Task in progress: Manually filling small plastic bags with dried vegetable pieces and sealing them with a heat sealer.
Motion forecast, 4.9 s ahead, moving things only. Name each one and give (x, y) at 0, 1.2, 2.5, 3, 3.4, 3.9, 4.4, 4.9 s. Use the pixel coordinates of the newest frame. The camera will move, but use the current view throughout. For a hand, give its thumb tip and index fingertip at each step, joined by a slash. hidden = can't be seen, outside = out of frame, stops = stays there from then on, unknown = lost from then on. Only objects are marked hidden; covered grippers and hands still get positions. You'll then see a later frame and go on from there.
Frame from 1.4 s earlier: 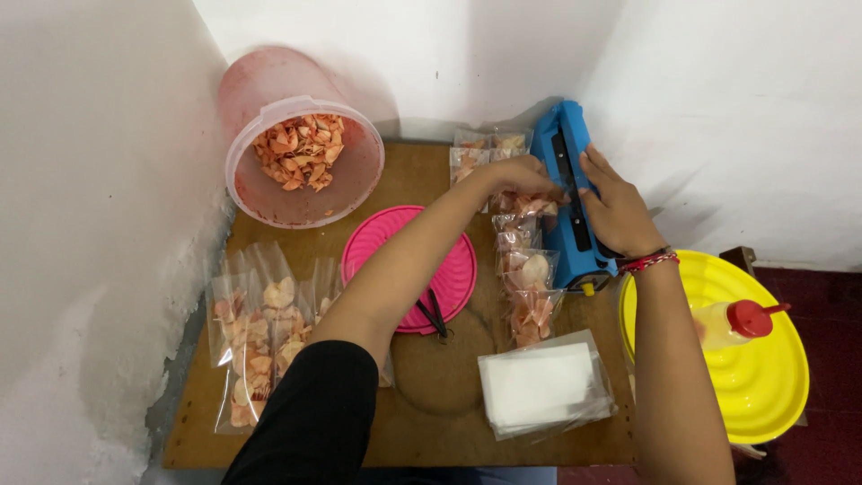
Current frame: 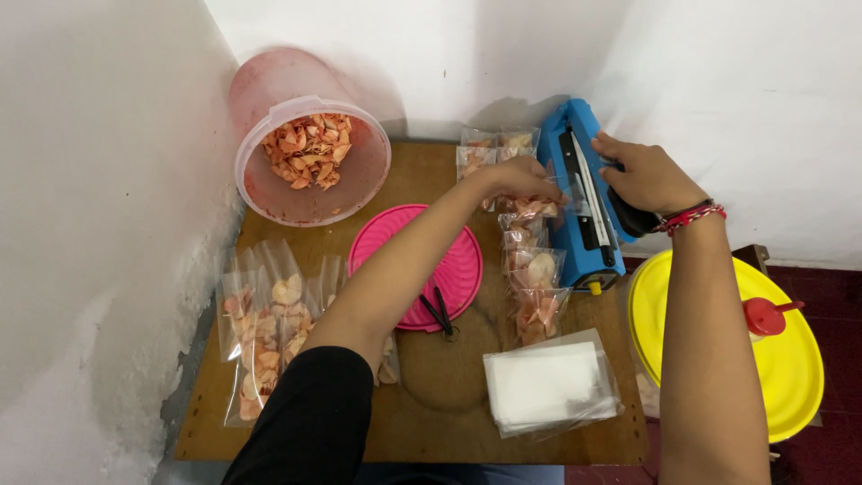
right hand: (604, 169)/(592, 146) (595, 181)/(585, 154) (597, 184)/(587, 153) (597, 184)/(588, 153) (597, 186)/(586, 155) (597, 178)/(588, 153) (600, 173)/(586, 147) (601, 168)/(588, 145)

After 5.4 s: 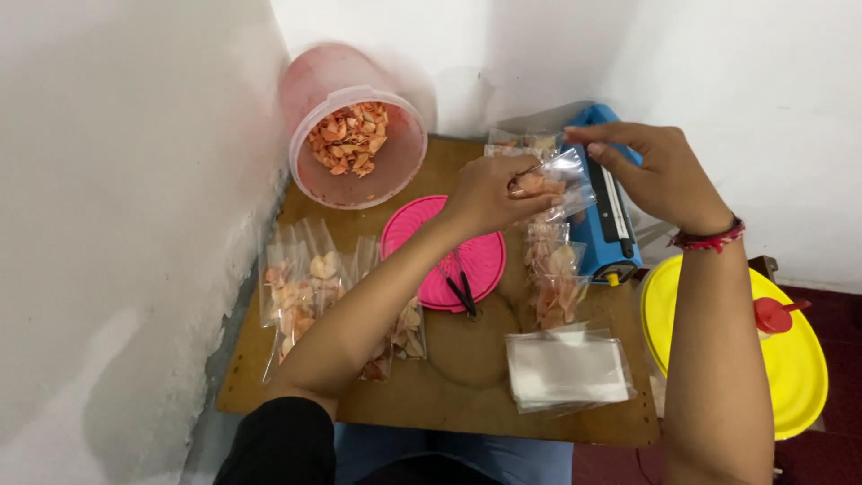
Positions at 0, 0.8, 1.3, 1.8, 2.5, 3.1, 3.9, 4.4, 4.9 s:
small clear bag of dried orange pieces: (550, 185) (503, 189) (492, 180) (502, 172) (495, 169) (568, 198) stops
left hand: (558, 197)/(535, 187) (509, 212)/(481, 212) (504, 203)/(498, 151) (509, 186)/(490, 187) (505, 186)/(494, 175) (597, 196)/(567, 200) (602, 197)/(575, 192) stops
right hand: (593, 147)/(571, 132) (549, 147)/(549, 157) (602, 123)/(596, 142) (549, 172)/(541, 160) (531, 165)/(533, 153) (654, 141)/(643, 140) (637, 186)/(623, 160) (631, 196)/(619, 164) (631, 198)/(620, 165)

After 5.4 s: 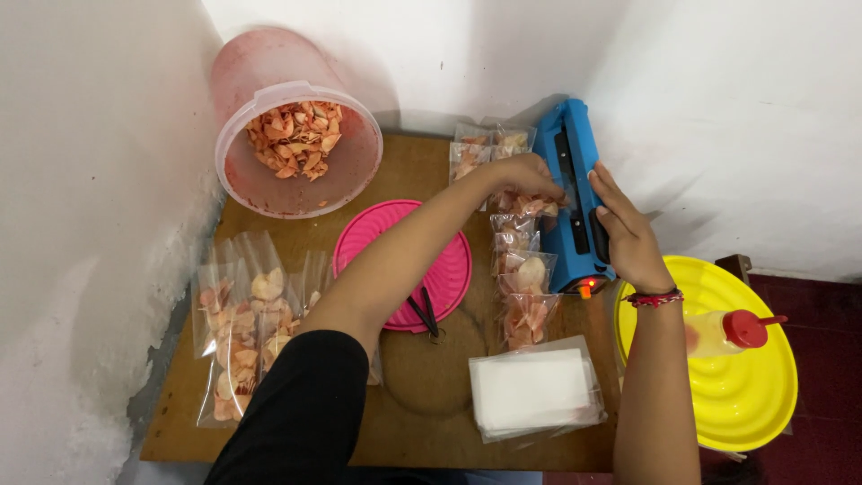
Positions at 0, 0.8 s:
right hand: (603, 205)/(590, 170) (625, 159)/(599, 162)

